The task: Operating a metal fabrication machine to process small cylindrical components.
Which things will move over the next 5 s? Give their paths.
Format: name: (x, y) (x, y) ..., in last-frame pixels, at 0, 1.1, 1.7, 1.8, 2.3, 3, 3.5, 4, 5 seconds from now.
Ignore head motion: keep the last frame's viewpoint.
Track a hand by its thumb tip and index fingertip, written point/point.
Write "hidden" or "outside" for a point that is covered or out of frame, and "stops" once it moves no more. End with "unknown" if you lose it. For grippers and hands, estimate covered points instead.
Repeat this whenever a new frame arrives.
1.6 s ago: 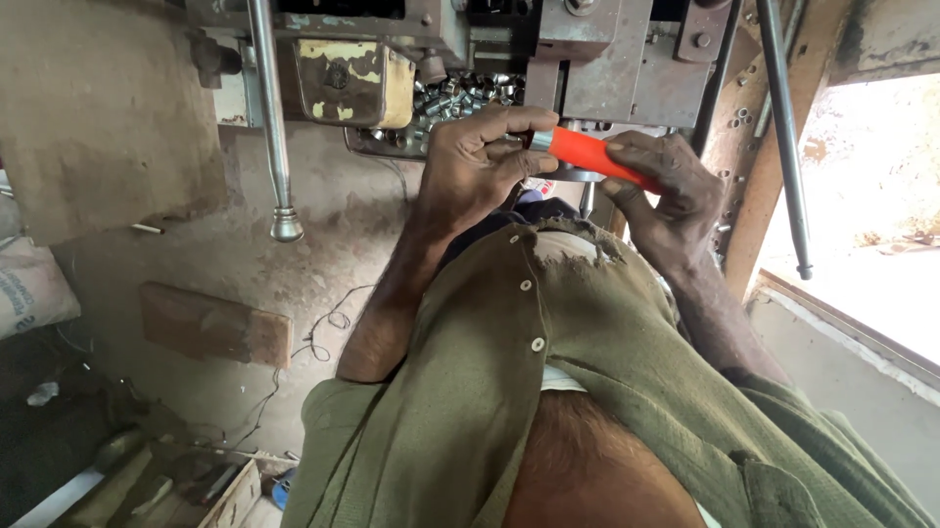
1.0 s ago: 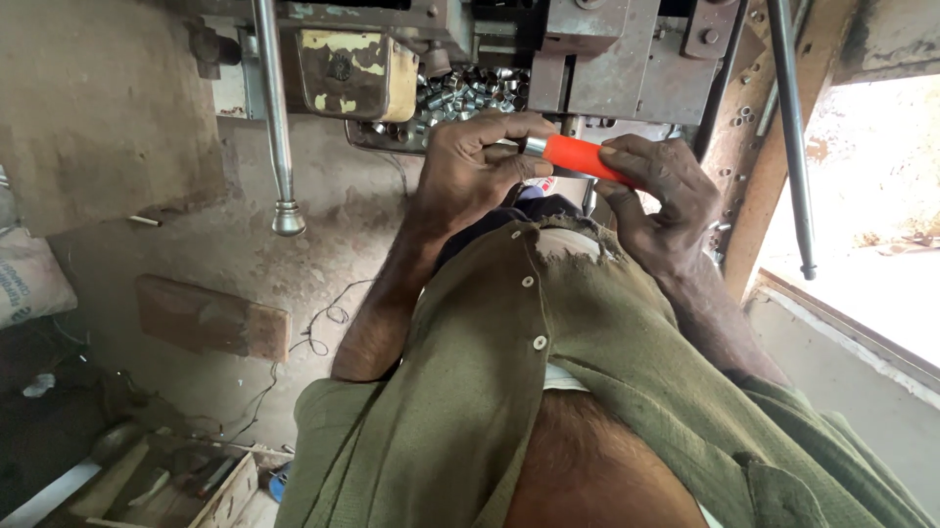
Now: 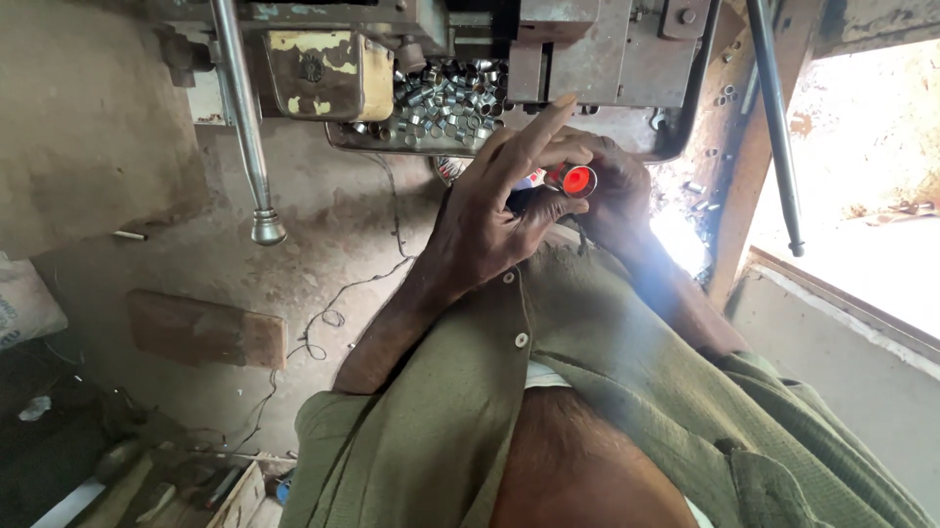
orange plastic handle: (579, 180) (576, 166) (578, 163) (579, 165) (578, 153) (581, 155) (573, 177) (644, 188) (663, 110)
small silver metal ring: (579, 180) (538, 164) (539, 158) (544, 159) (536, 148) (529, 155) (526, 181) (487, 191) hidden
left hand: (580, 203)/(561, 105) (541, 190)/(518, 179) (538, 178)/(510, 163) (542, 183)/(515, 152) (535, 176)/(529, 155) (533, 181)/(520, 174) (543, 201)/(538, 158) (503, 204)/(497, 179) (468, 202)/(447, 197)
right hand: (555, 186)/(557, 147) (582, 195)/(574, 147) (579, 192)/(574, 152) (574, 192)/(573, 152) (578, 163)/(589, 145) (577, 175)/(583, 155) (589, 184)/(584, 168) (641, 203)/(655, 181) (621, 237)/(624, 227)

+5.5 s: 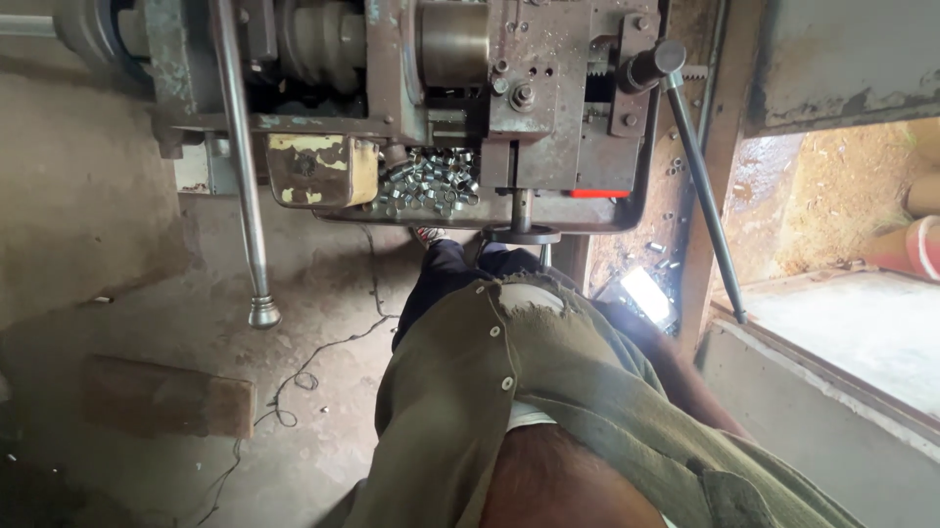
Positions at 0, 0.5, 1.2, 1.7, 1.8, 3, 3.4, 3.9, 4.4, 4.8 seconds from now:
long steel lever with knob: (242, 154) (242, 154) (242, 154) (167, 113) (148, 111) (134, 139) (125, 120) (105, 116) (94, 118) (101, 127)
dark metal handwheel: (523, 236) (523, 236) (523, 236) (523, 236) (523, 236) (521, 259) (523, 259) (504, 251) (502, 255) (504, 262)
left hand: (365, 286)/(370, 279) (205, 345)/(199, 308) (168, 297)/(150, 254) (100, 302)/(23, 293) (88, 306)/outside outside outside outside outside outside
right hand: (604, 305)/(590, 301) (641, 44)/(594, 59) (602, 218)/(614, 206) (590, 323)/(588, 317) (583, 330)/(578, 326) (479, 268)/(483, 259) (489, 272)/(490, 267) (480, 284)/(479, 288) (477, 289)/(477, 293) (532, 293)/(537, 283)

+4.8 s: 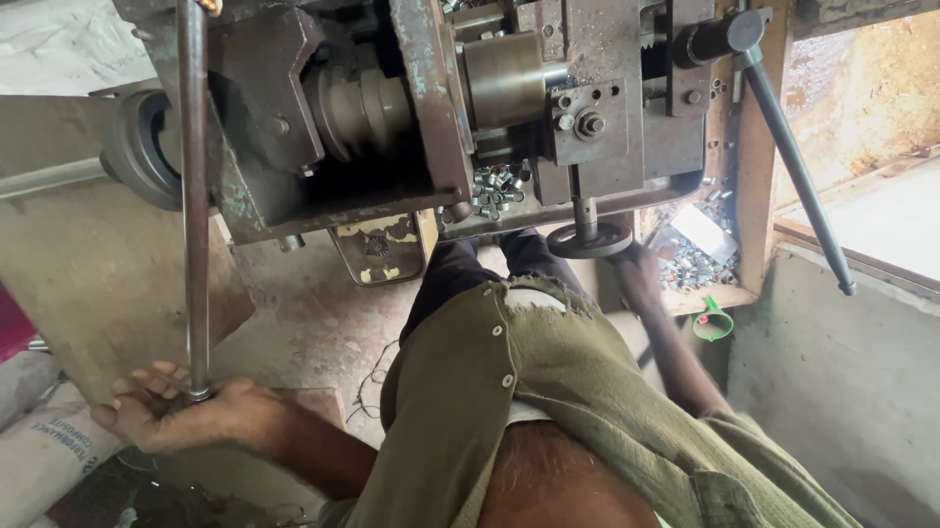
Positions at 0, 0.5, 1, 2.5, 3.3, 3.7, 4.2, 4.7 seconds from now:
left hand: (124, 407)/(91, 409) (127, 409)/(90, 406) (129, 410)/(92, 408) (124, 411)/(94, 397) (97, 430)/(86, 395) (112, 419)/(78, 406) stops
right hand: (607, 252)/(610, 241) (600, 251)/(585, 265) (662, 231)/(621, 241) (617, 252)/(607, 253) (560, 251)/(558, 233) (557, 264)/(557, 250) (661, 223)/(625, 245) (656, 220)/(614, 246)

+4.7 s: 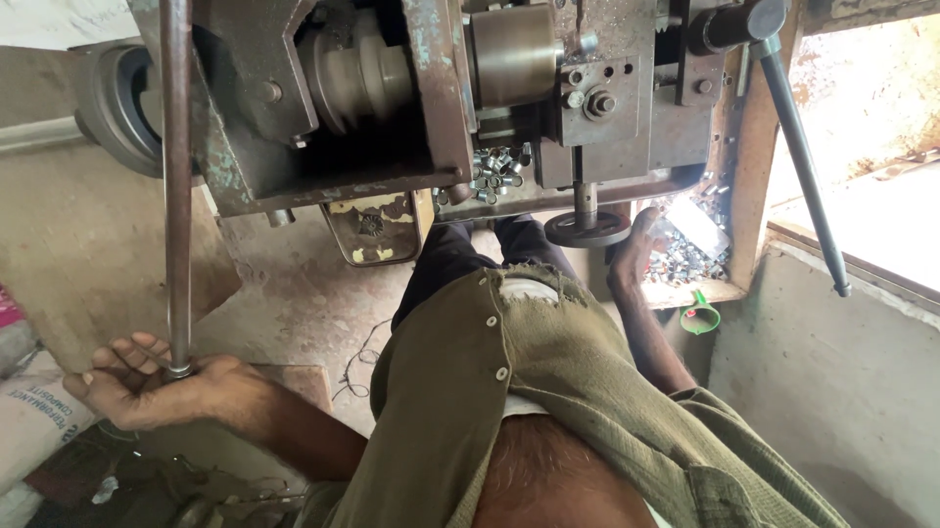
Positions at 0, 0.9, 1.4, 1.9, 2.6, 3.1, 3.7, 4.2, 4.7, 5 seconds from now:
long steel lever with knob: (178, 176) (194, 176) (198, 175) (182, 174) (183, 179) (179, 180) (180, 178) (200, 180) (184, 177) (183, 179)
left hand: (98, 386)/(64, 374) (121, 382)/(133, 352) (112, 386)/(125, 350) (88, 387)/(98, 352) (102, 394)/(69, 382) (103, 394)/(67, 381) (103, 382)/(68, 372) (181, 398)/(145, 369) (102, 379)/(63, 375) (103, 383)/(65, 380)
right hand: (656, 213)/(611, 238) (570, 231)/(558, 225) (552, 244)/(545, 251) (564, 247)/(551, 243) (655, 226)/(620, 228) (656, 218)/(614, 237) (592, 233)/(583, 238) (575, 230)/(564, 231) (582, 243)/(579, 231) (624, 233)/(597, 246)

